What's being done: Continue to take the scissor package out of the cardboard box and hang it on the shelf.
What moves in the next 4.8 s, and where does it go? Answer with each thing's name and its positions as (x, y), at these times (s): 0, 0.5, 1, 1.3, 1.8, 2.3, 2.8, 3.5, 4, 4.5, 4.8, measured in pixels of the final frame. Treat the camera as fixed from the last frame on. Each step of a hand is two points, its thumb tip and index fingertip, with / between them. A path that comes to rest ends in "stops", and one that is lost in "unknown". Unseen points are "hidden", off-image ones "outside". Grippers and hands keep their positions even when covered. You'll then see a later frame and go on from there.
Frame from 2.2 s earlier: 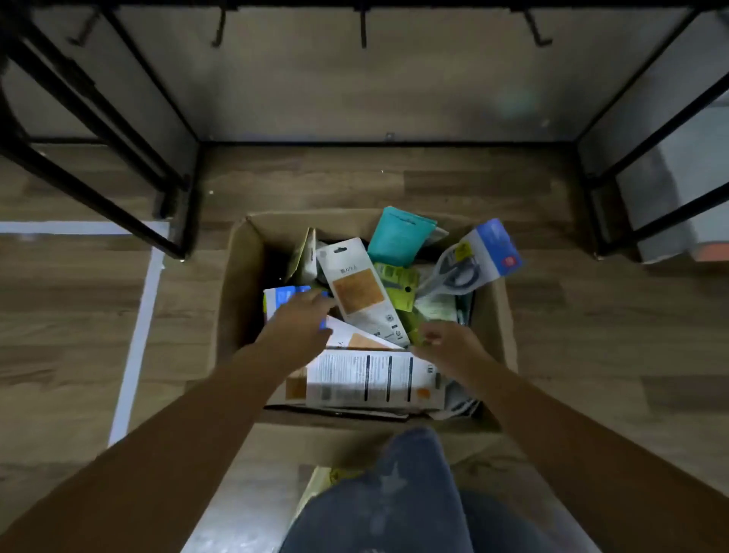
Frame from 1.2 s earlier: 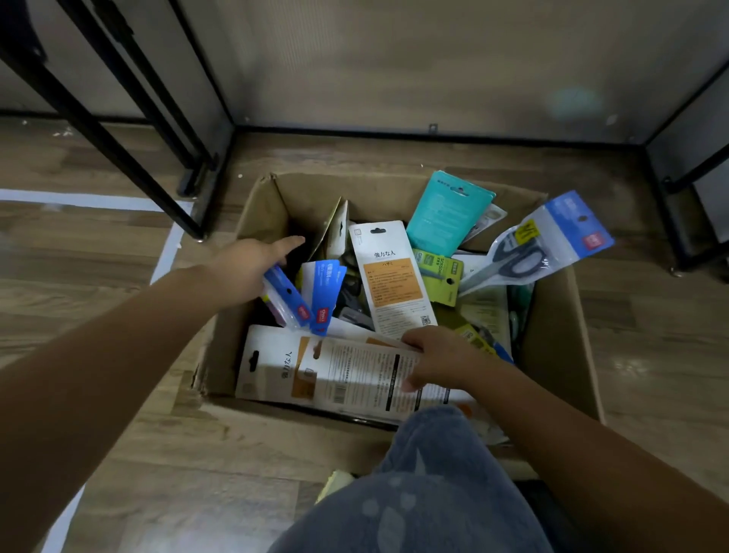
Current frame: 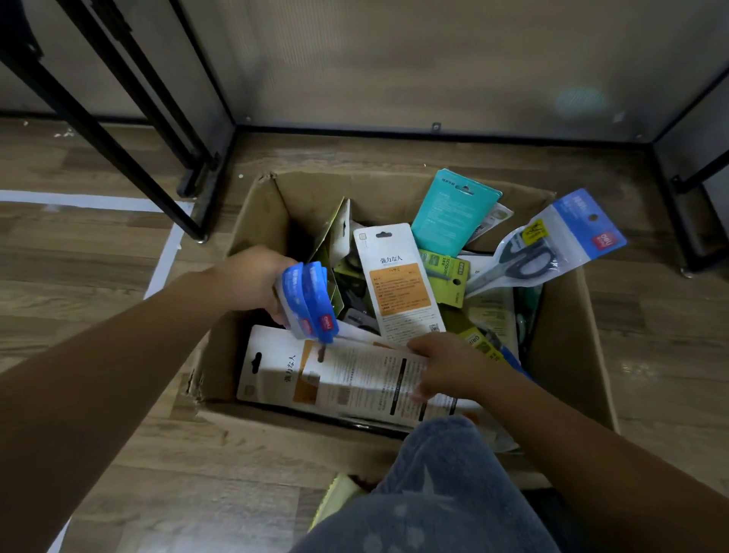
white and orange scissors package: (393, 385) (479, 193) hidden hidden hidden hidden hidden hidden hidden hidden hidden
white scissors package with tan label: (362, 337) (401, 130) hidden hidden hidden hidden hidden hidden hidden hidden hidden
red scissors in blue-topped pouch: (303, 306) (296, 186) hidden hidden hidden hidden hidden hidden hidden hidden hidden
left hand: (283, 326)/(297, 296) (306, 190)/(299, 140) unknown
right hand: (408, 394)/(406, 367) (461, 219)/(473, 183) unknown

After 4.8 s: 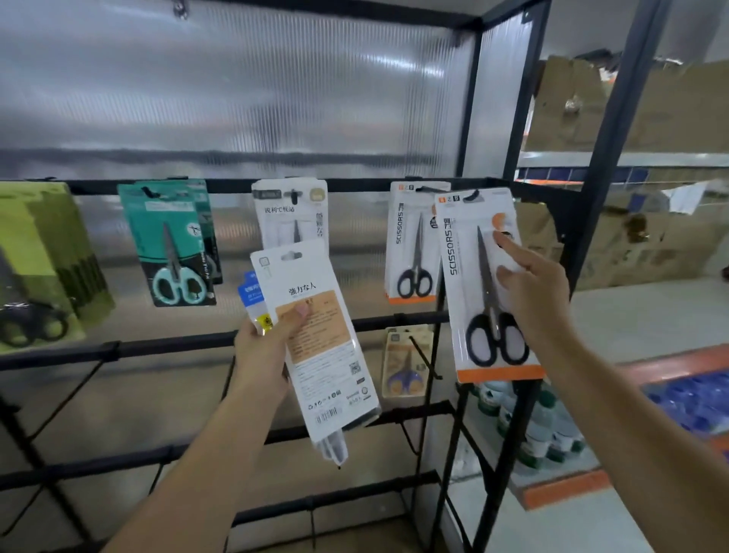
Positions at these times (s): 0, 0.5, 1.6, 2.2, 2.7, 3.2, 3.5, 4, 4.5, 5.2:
white and orange scissors package: (487, 285) (420, 238) (418, 246) stops
white scissors package with tan label: (316, 339) (300, 329) (317, 304) (285, 295) (299, 304) (290, 313) (313, 305) (310, 289) (316, 282) (317, 274)
red scissors in blue-topped pouch: hidden hidden hidden (296, 313) (286, 328) (276, 343) (270, 352) (258, 349) (235, 354) (236, 356)
red scissors in blue-topped pouch: (260, 317) (243, 302) (243, 341) (260, 341) (257, 343) (243, 363) (226, 362) (207, 354) (180, 362) (182, 364)
left hand: (310, 312)/(294, 300) (299, 295)/(282, 285) (216, 299)/(215, 299) (237, 302)/(241, 300) (248, 306)/(262, 304) (258, 339)/(254, 334) (233, 331)/(219, 322) (212, 322)/(199, 318) (183, 328)/(166, 318) (186, 329)/(169, 317)
right hand: (504, 272)/(500, 226) (385, 279)/(402, 251) (334, 352)/(330, 326) (299, 381)/(290, 320) (292, 362)/(304, 293) (301, 360)/(306, 303) (323, 360)/(340, 296) (313, 340)/(349, 270) (315, 331)/(352, 259) (313, 305)/(341, 242)

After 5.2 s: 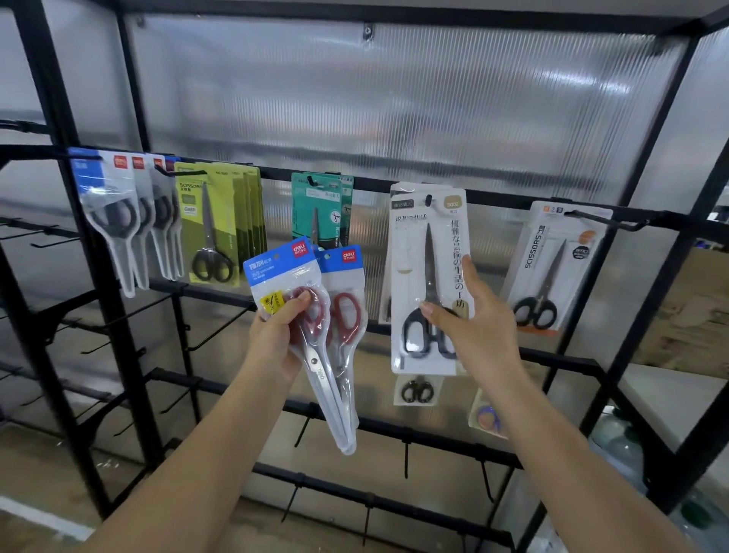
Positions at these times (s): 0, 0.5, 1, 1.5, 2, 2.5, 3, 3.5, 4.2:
red scissors in blue-topped pouch: (344, 331) (364, 333) (259, 327) (43, 247) (50, 220) (59, 198) (63, 186) hidden hidden
red scissors in blue-topped pouch: hidden hidden hidden hidden hidden outside (25, 238) (48, 216) (18, 173)
red scissors in blue-topped pouch: (302, 325) (320, 332) (187, 339) (24, 306) (8, 275) (25, 267) (43, 271) (18, 265) (35, 255)
left hand: (312, 297)/(302, 284) (333, 312)/(329, 295) (188, 314)/(180, 300) outside outside outside outside/(24, 235) outside outside/(12, 219)
right hand: (422, 304)/(464, 250) (360, 319)/(370, 318) (283, 314)/(290, 295) (71, 220)/(74, 178) (71, 196)/(92, 165) (60, 220)/(95, 194) (36, 213)/(50, 227) (71, 161)/(66, 179) outside

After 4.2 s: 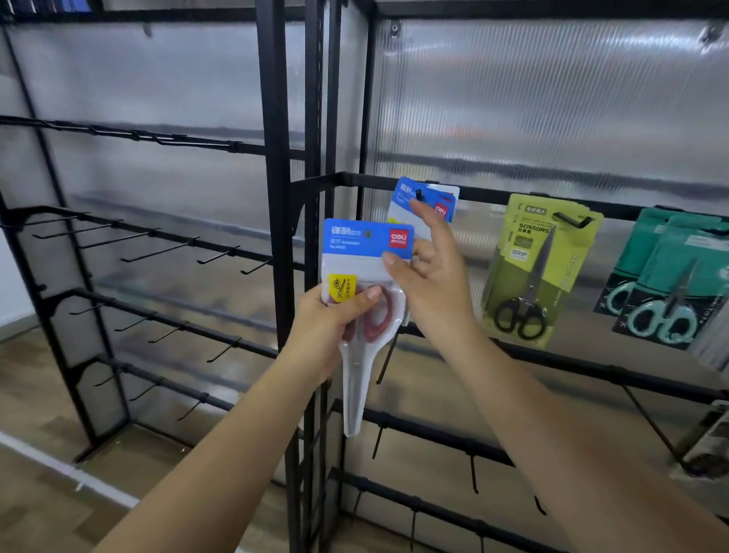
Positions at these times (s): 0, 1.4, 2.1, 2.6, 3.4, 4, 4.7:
red scissors in blue-topped pouch: (362, 310) (395, 263) stops
lime green scissors package: hidden hidden outside outside outside outside (544, 486)
left hand: (374, 294)/(374, 275) (408, 488)/(407, 472) outside outside outside outside outside
right hand: (383, 256)/(399, 211) (441, 485)/(427, 476) outside outside outside outside outside

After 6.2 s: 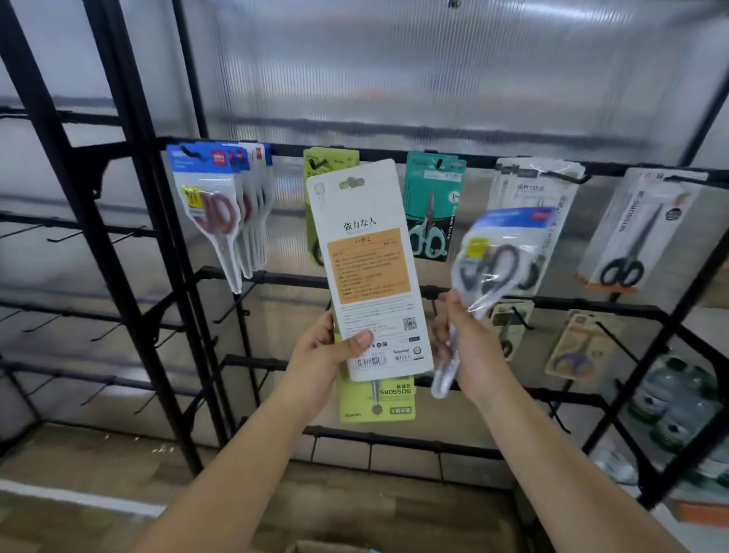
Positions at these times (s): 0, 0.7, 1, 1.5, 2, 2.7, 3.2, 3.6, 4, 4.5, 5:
black scissors in blue-topped pouch: (492, 274) (408, 282) (318, 271) (209, 221) (211, 221) (211, 214) stops
white scissors package with tan label: (370, 271) (287, 298) (206, 306) (143, 282) (117, 280) (247, 299) (260, 317) (330, 343) (491, 332) (573, 268) (572, 270)
lime green scissors package: (374, 393) (318, 403) (239, 404) (169, 376) (134, 371) (172, 322) (200, 298) (250, 321) (357, 319) (437, 287) (437, 278)
left hand: (370, 345)/(368, 310) (293, 355)/(295, 328) (209, 363)/(210, 330) (140, 338)/(141, 308) (110, 335)/(112, 303) (191, 324)/(194, 314) (243, 341)/(246, 312) (264, 333)/(265, 316) (356, 325)/(358, 308) (429, 292)/(433, 276) (423, 285)/(427, 271)
right hand: (446, 290)/(431, 307) (406, 302)/(399, 316) (310, 303)/(301, 290) (199, 244)/(189, 235) (190, 238)/(186, 232) (228, 321)/(218, 312) (224, 343)/(247, 330) (287, 358)/(355, 304) (463, 334)/(532, 296) (557, 265)/(626, 219) (563, 263)/(630, 212)

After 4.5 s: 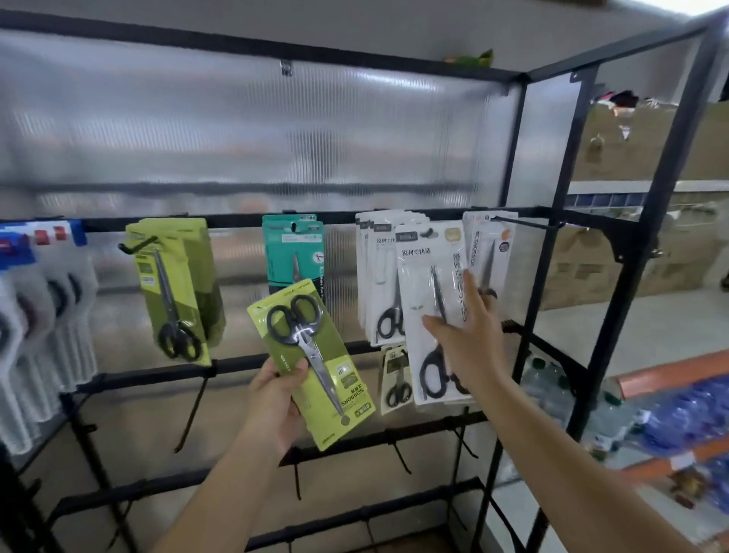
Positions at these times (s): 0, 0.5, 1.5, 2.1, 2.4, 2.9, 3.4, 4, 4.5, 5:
white scissors package with tan label: (439, 311) (437, 314) (400, 279) (400, 279) (400, 279) (400, 279) (400, 279) (400, 279) hidden hidden
lime green scissors package: (312, 363) (315, 347) (305, 335) (269, 399) (187, 388) (131, 331) (136, 288) (125, 312) hidden hidden
left hand: (308, 365)/(308, 348) (302, 357)/(303, 341) (296, 349)/(291, 332) (221, 410)/(196, 379) (167, 352)/(177, 362) (117, 285)/(130, 301) (146, 302)/(147, 298) (214, 496)/(218, 455) outside outside
right hand: (423, 313)/(468, 262) (427, 313)/(469, 257) (350, 389)/(346, 376) (281, 353)/(279, 360) (223, 301)/(212, 279) (224, 316)/(214, 303) (195, 326)/(190, 306) (284, 489)/(276, 461) outside outside

